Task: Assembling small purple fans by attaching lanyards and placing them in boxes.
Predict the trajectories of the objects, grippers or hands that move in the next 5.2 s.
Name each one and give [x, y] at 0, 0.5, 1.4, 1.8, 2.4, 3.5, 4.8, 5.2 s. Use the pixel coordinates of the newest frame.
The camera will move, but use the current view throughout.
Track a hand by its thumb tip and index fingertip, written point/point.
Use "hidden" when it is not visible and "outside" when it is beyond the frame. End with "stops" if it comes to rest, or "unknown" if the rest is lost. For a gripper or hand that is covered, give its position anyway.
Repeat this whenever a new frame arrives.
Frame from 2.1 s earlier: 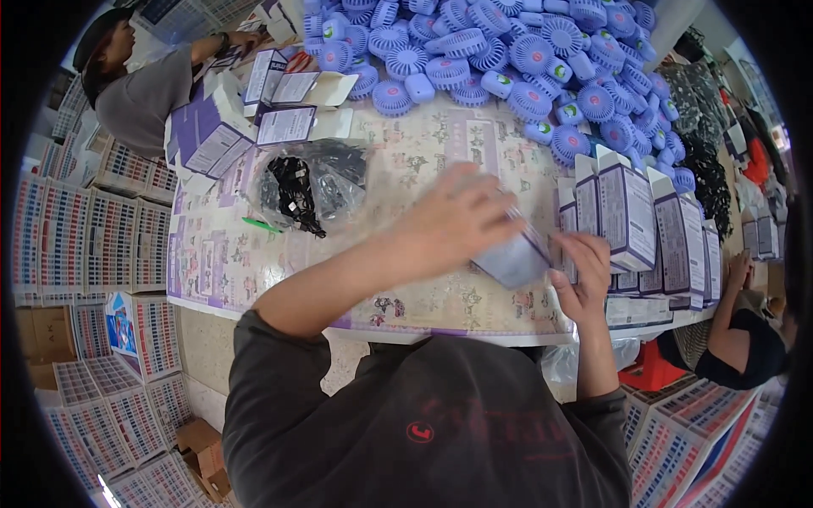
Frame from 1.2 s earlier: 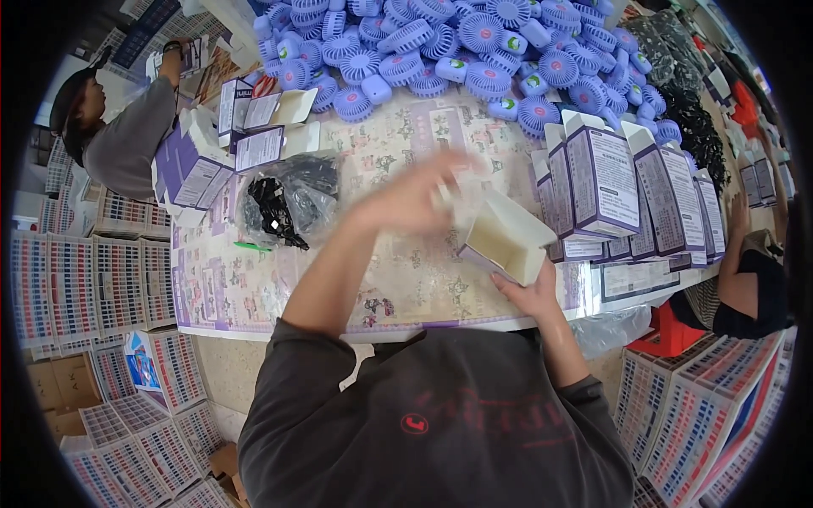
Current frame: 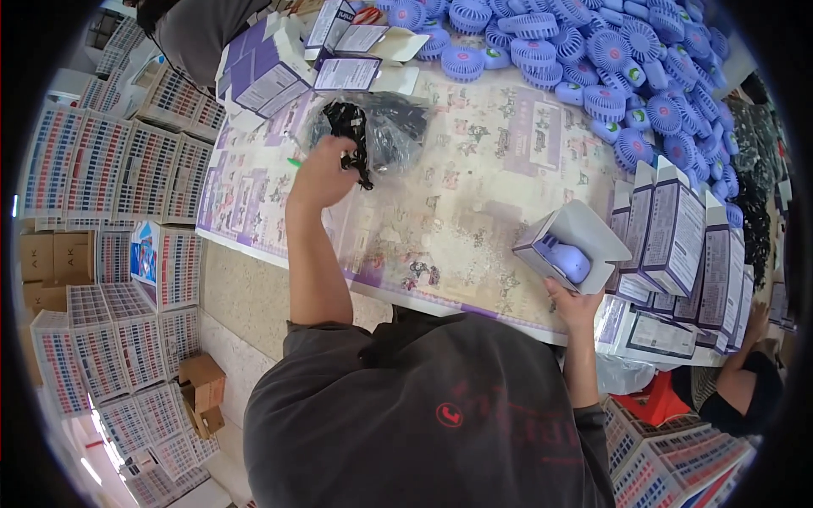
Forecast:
purple and white fan box: [565, 251] [567, 249] [594, 268] [598, 263] [573, 229] [622, 241] stops
purple and white fan box: [365, 39] [365, 39] [365, 39] [365, 39] [365, 39] [422, 18] [559, 362] [571, 266]
small purple fan: [564, 259] [565, 257] [588, 268] hidden hidden hidden hidden hidden
coiled black cable: [351, 160] [400, 130] [594, 286] hidden hidden hidden hidden hidden
left hand: [353, 152]/[351, 137] [411, 141]/[409, 120] [562, 278]/[581, 270] [577, 265]/[577, 259] [574, 231]/[559, 183] [426, 39]/[423, 37] [528, 381]/[580, 357] [553, 312]/[579, 252]
right hand: [544, 278]/[567, 250] [543, 273]/[571, 247] [560, 295]/[583, 267] [550, 300]/[574, 275] [569, 297]/[583, 276] [582, 293]/[582, 285] [549, 288]/[556, 272] [555, 304]/[565, 281]

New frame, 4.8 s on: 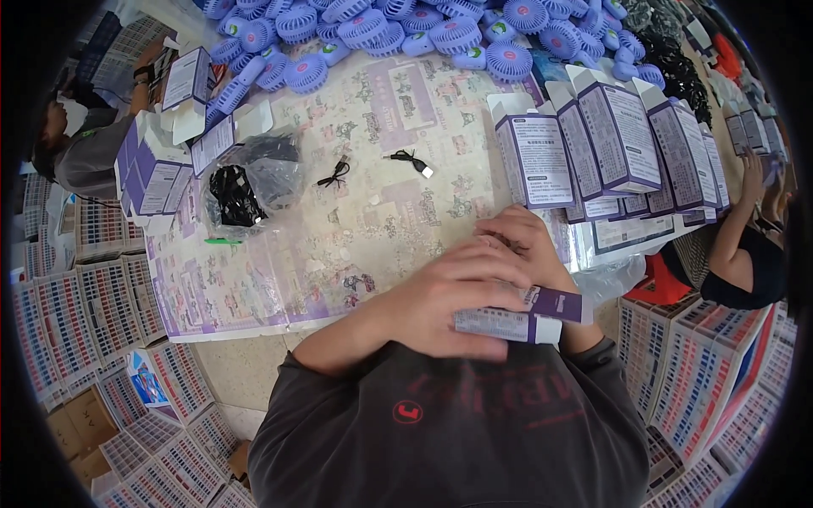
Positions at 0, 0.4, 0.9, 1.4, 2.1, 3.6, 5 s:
purple and white fan box: [514, 315] [479, 215] [475, 237] [471, 216] [468, 213] [517, 158] [547, 143]
purple and white fan box: [215, 144] [215, 144] [215, 144] [215, 144] [215, 144] [215, 144] [249, 85]
small purple fan: [313, 70] [313, 70] [313, 70] [370, 88] [463, 223] hidden hidden
left hand: [493, 347]/[532, 302] [480, 271]/[475, 200] [380, 127]/[382, 85] [374, 67]/[354, 48] [404, 157]/[414, 145] [510, 143]/[488, 121] [258, 99]/[258, 95]
right hand: [480, 242]/[479, 223] [496, 254]/[493, 227] [467, 260]/[472, 213] [463, 256]/[468, 210] [459, 253]/[465, 212] [563, 225]/[565, 199] [526, 205]/[530, 184]

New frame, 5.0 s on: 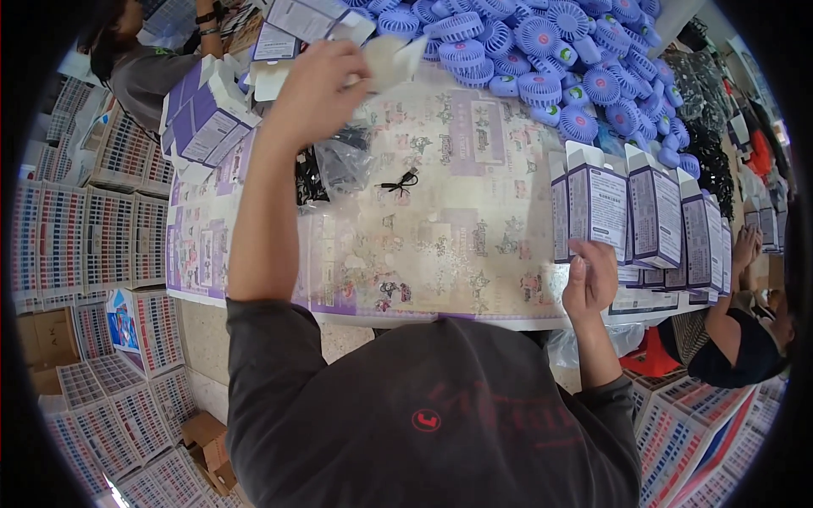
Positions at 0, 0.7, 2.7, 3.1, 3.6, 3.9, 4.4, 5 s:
purple and white fan box: [368, 70] [581, 228] [529, 268] [556, 259] [548, 260] [555, 255] [545, 269] [530, 265]
small purple fan: hidden hidden [513, 270] [518, 280] [527, 296] [523, 291] [516, 281] [508, 268]
coiled black cable: [400, 183] [400, 183] [424, 184] hidden hidden hidden hidden [541, 272]
left hand: [362, 86]/[362, 82] [603, 254]/[609, 247] [414, 190]/[420, 173] [544, 292]/[562, 283] [520, 282]/[533, 274] [535, 276]/[548, 271] [502, 302]/[500, 284] [508, 294]/[505, 219]
right hand: [571, 256]/[577, 240] [540, 270]/[570, 234] [503, 294]/[524, 250] [502, 295]/[522, 253] [500, 296]/[523, 256] [506, 294]/[523, 249] [501, 300]/[524, 249] [505, 292]/[526, 247]

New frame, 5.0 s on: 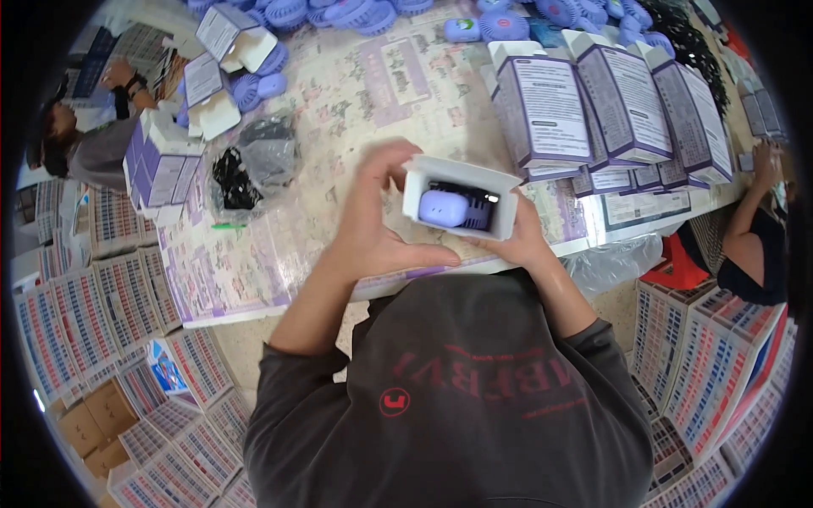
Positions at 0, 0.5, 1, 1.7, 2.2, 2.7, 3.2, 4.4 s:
purple and white fan box: [460, 199] [490, 127] [508, 139] stops
purple and white fan box: [205, 83] [205, 83] [195, 84] [440, 206] [432, 205] [462, 216] [436, 194] [465, 192]
small purple fan: hidden hidden hidden hidden [354, 15] [361, 205] [450, 207] [469, 200]
left hand: [451, 238]/[412, 156] [481, 110]/[451, 100] [228, 72]/[224, 82] [431, 240]/[446, 223] [347, 10]/[353, 21] [371, 265]/[377, 172] [416, 226]/[413, 184] [274, 148]/[274, 136]
right hand: [466, 234]/[476, 178] [521, 239]/[516, 218] [508, 222]/[500, 212] [471, 227]/[479, 167] [465, 237]/[461, 183] [468, 233]/[464, 180] [458, 236]/[462, 186] [467, 232]/[472, 190]

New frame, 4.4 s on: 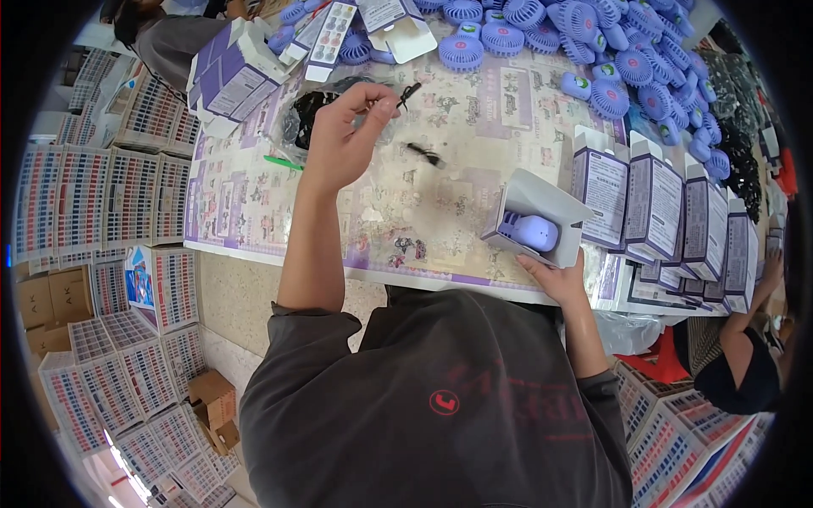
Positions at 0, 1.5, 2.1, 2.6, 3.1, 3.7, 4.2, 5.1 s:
purple and white fan box: [536, 222] [553, 212] [619, 184] stops
purple and white fan box: [330, 36] [330, 36] [330, 36] [336, 40] [327, 34] [533, 189] [538, 219] [529, 188]
small purple fan: [462, 48] [462, 48] [462, 48] [462, 48] [462, 48] [462, 48] [498, 32] [556, 244]
coiled black cable: [406, 95] [553, 226] hidden hidden hidden hidden hidden hidden
left hand: [393, 105]/[395, 95] [522, 270]/[561, 233] [602, 170]/[593, 131] [325, 57]/[331, 61] [318, 61]/[315, 67] [537, 188]/[530, 196] [513, 30]/[501, 22] [551, 266]/[583, 237]
right hand: [518, 258]/[534, 224] [511, 261]/[529, 225] [519, 246]/[520, 241] [521, 246]/[520, 240] [521, 249]/[521, 242] [552, 238]/[562, 208] [524, 246]/[545, 206] [519, 250]/[539, 208]

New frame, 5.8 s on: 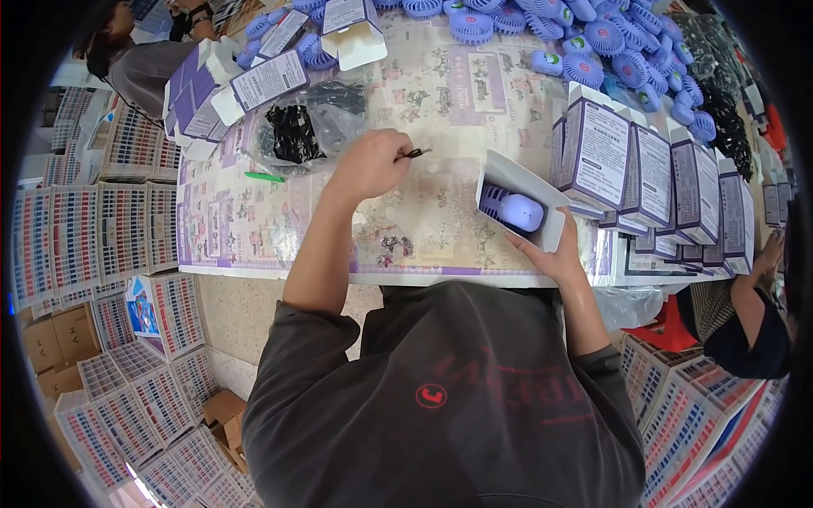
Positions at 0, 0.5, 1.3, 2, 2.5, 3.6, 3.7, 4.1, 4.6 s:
purple and white fan box: [521, 203] [544, 186] [512, 199] [640, 142] stops
purple and white fan box: [351, 23] [351, 23] [351, 23] [362, 22] [475, 129] [541, 211] [543, 213] [549, 225] [525, 205]
small purple fan: [513, 210] [505, 208] [489, 206] hidden hidden hidden hidden hidden hidden
small purple fan: [469, 25] [469, 25] [469, 25] [469, 25] [469, 25] [478, 29] [473, 79] [572, 195] [530, 217]
coiled black cable: [412, 154] [451, 172] [524, 213] hidden hidden hidden hidden hidden hidden
left hand: [399, 158]/[401, 147] [522, 235]/[522, 204] [510, 221]/[501, 163] [397, 50]/[390, 57] [392, 94]/[393, 94] [496, 44]/[467, 27] [495, 62]/[473, 48] [579, 231]/[580, 185] [305, 128]/[296, 123]
right hand: [506, 240]/[527, 193] [505, 235]/[525, 198] [506, 234]/[528, 190] [538, 252]/[536, 242] [549, 220]/[548, 210] [515, 248]/[535, 206] unknown

